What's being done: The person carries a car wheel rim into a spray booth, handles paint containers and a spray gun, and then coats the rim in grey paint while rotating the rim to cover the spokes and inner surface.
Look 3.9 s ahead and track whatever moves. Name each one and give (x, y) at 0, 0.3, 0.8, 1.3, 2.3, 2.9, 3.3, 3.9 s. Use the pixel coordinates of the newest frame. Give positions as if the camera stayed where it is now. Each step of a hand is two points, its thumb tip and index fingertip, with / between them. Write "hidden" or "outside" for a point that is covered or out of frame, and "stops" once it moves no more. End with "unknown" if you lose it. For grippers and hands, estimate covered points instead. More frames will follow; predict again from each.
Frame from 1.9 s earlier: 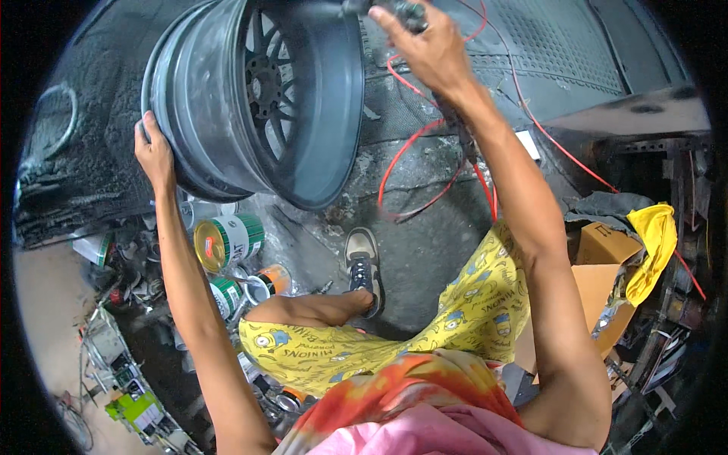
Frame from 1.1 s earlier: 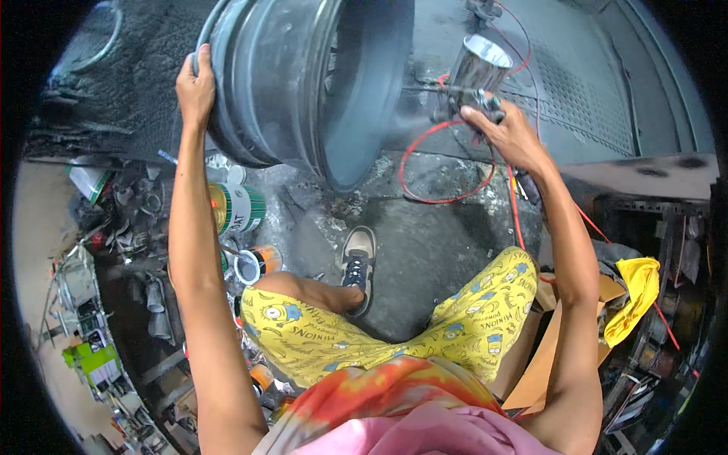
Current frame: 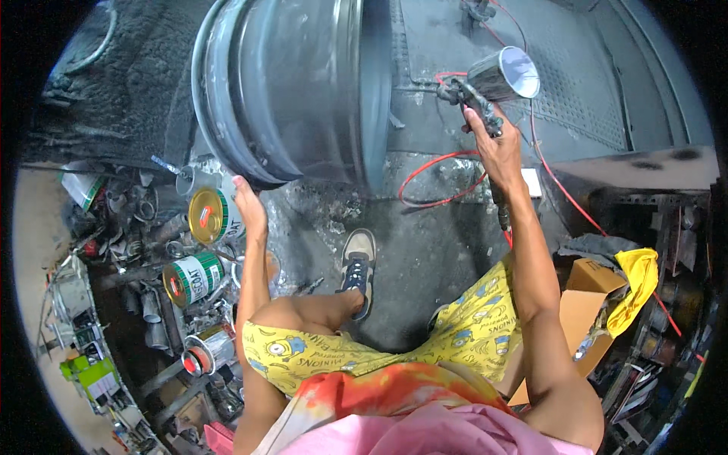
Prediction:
grey alloy car wheel rim: (293, 86) (286, 99) (297, 106) (295, 85) (291, 79) (298, 81) (280, 89) (275, 92)
paint spray gun with metal cup and red hose: (478, 97) (477, 112) (475, 69) (420, 75) (471, 22) (480, 93) (524, 18) (567, 11)
left hand: (231, 175)/(246, 176) (218, 199)/(231, 193) (171, 77)/(164, 93) (186, 29)/(176, 46) (205, 8)/(190, 21) (200, 18)/(189, 32) (170, 42)/(166, 53) (159, 55)/(155, 69)
right hand: (467, 105)/(470, 106) (464, 124)/(468, 125) (462, 75)/(462, 75) (408, 90)/(411, 83) (461, 22)/(464, 15) (464, 103)/(468, 103) (508, 18)/(505, 24) outside

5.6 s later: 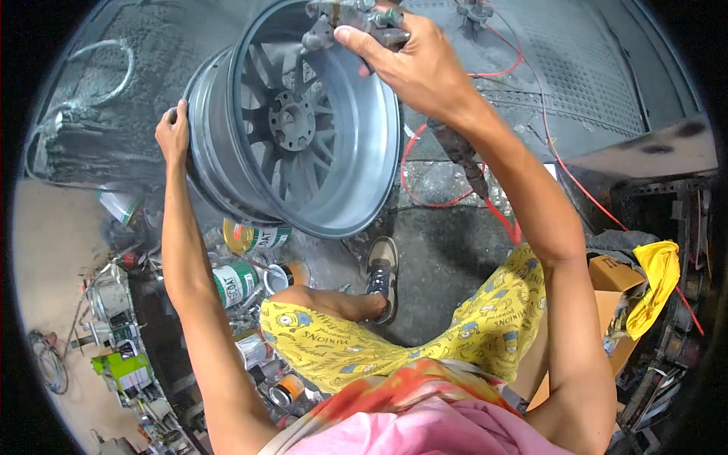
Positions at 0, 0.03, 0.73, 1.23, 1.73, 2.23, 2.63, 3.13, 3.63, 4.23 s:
grey alloy car wheel rim: (292, 119) (293, 119) (291, 118) (295, 108) (299, 104) (307, 107) (312, 101) (325, 97) stops
paint spray gun with metal cup and red hose: (362, 23) (363, 25) (400, 87) (470, 27) (510, 33) (463, 138) (555, 142) (556, 181) (555, 175) (551, 171)
left hand: (181, 98)/(180, 105) (181, 98)/(180, 105) (182, 98)/(181, 105) (182, 77)/(186, 93) (181, 64)/(189, 76) (190, 64)/(194, 82) (200, 61)/(195, 69) (221, 36)/(211, 47) (225, 33)/(215, 42) (227, 31)/(216, 41)
right hand: (345, 26)/(347, 32) (344, 35)/(351, 42) (387, 109)/(399, 101) (469, 35)/(462, 38) (513, 6)/(496, 16) (465, 166)/(469, 154) (534, 153)/(537, 146) (539, 179)/(542, 183) (537, 179)/(549, 179) (532, 184)/(553, 179)

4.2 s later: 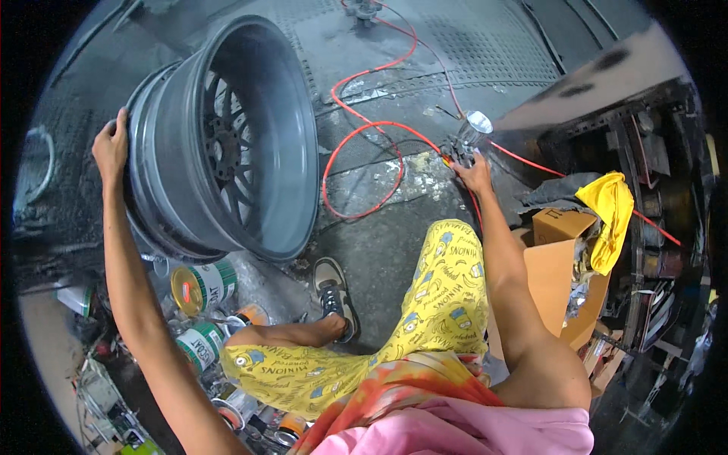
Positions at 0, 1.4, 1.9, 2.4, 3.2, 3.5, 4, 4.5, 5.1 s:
grey alloy car wheel rim: (223, 142) (216, 126) (223, 126) (202, 114) (199, 91) (285, 111) (327, 123) (210, 92) hidden
left hand: (122, 107)/(117, 117) (149, 116)/(148, 132) (149, 123)/(150, 143) (151, 120)/(150, 136) (200, 104)/(199, 103) (257, 188)/(265, 193) (266, 185)/(275, 196) (158, 213)/(175, 224) unknown
right hand: (450, 161)/(472, 148) (382, 369)/(375, 372) (428, 298)/(420, 309) (202, 118)/(229, 128) (217, 77)/(242, 62) (347, 25)/(373, 25) (360, 11)/(383, 23) unknown

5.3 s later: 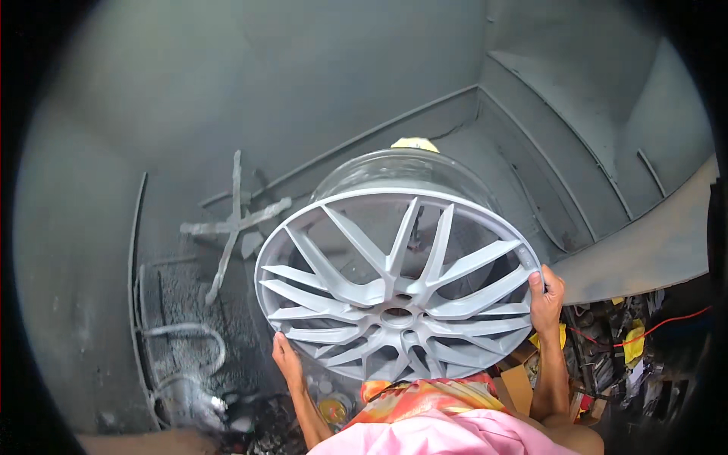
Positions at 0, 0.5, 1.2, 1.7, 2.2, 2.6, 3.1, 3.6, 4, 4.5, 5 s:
grey alloy car wheel rim: (398, 279) (411, 162) (416, 185) (411, 181) stops
paint spray gun with metal cup and red hose: (482, 315) (482, 315) (482, 315) (482, 315) (482, 315) (482, 315) (482, 315) (474, 312) (461, 313) (467, 342) (519, 387)
left hand: (278, 331)/(289, 331) (296, 139)/(293, 158) (320, 131)/(323, 142) (342, 328)/(341, 327) (420, 298)/(406, 304) (466, 334)/(458, 331) (474, 334)/(460, 333) (480, 319)/(470, 324) (468, 324)/(462, 326) (459, 357)/(457, 355) (484, 411)/(492, 405)
right hand: (531, 267)/(539, 284) (531, 148)/(529, 167) (533, 181)/(522, 191) (461, 381)/(463, 385) (449, 396)/(444, 401) (395, 385)/(407, 392) (383, 397)/(396, 407) (404, 414)/(411, 421) (399, 411)/(406, 417) (445, 401)/(453, 403) (491, 399)/(501, 390)

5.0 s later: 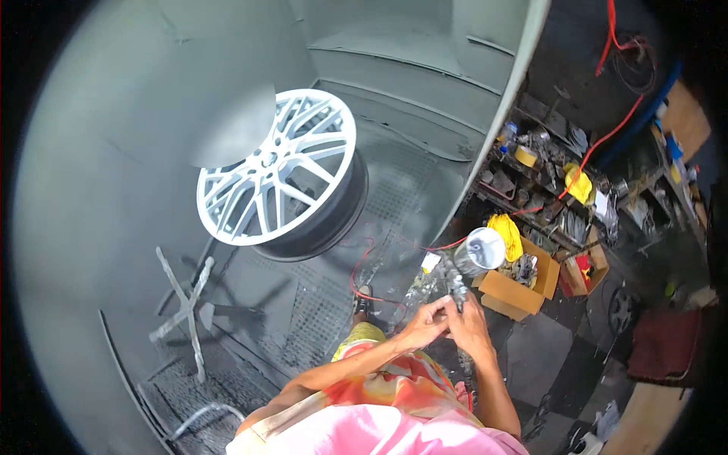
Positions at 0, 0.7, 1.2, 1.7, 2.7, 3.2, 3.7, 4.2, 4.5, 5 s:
paint spray gun with metal cup and red hose: (464, 271) (340, 166) (294, 138) (244, 148) (228, 205) (217, 205) (242, 204) (232, 211) (227, 209) (233, 203)
left hand: (454, 313)/(459, 305) (301, 202)/(306, 201) (254, 188)/(253, 179) (246, 191)/(239, 173) (208, 214)/(209, 208) (217, 244)/(219, 243) (239, 250)/(243, 241) (236, 244)/(237, 239) (226, 234)/(229, 229) (221, 231)/(222, 230)
right hand: (447, 297)/(456, 287) (335, 191)/(345, 186) (287, 153)/(301, 151) (244, 164)/(252, 162) (241, 233)/(250, 223) (230, 231)/(234, 218) (252, 232)/(262, 222) (245, 239)/(253, 230) (240, 239)/(249, 232) (244, 228)/(254, 223)

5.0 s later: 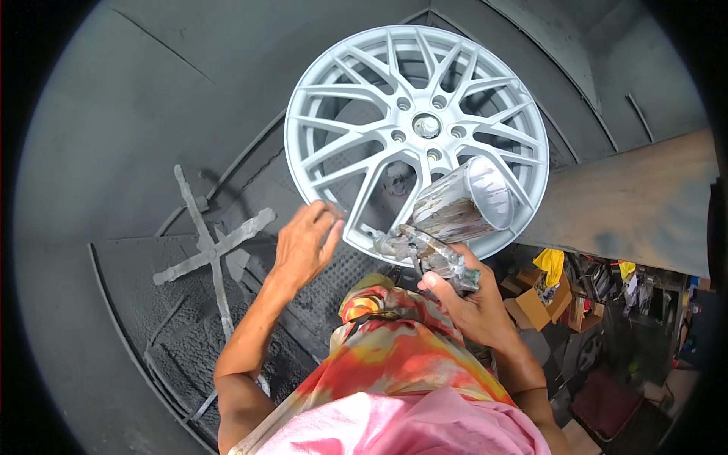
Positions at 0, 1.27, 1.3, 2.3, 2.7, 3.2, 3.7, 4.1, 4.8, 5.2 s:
grey alloy car wheel rim: (419, 139) (453, 144) (455, 146) (456, 142) (441, 135) (457, 141) (456, 137) (462, 143) (486, 171) (487, 180)
paint spray gun with metal cup and red hose: (435, 239) (540, 287) (545, 296) (518, 345) (523, 310) (453, 262) (428, 229) (463, 247) (504, 359) (481, 360)
left hand: (335, 216)/(334, 212) (463, 199)/(459, 153) (467, 196)/(463, 150) (531, 215)/(537, 173) (553, 170)/(544, 141) (471, 162)/(484, 137) (408, 148)/(422, 122) (421, 155)/(427, 120) (523, 218)/(530, 195) (536, 219)/(526, 208)
right hand: (432, 274)/(432, 254) (526, 310)/(527, 293) (529, 314)/(530, 299) (503, 359)/(505, 349) (504, 329)/(507, 318) (439, 292)/(449, 270) (412, 258)/(424, 235) (440, 279)/(451, 256) (493, 361)/(494, 355) (470, 369)/(470, 364)

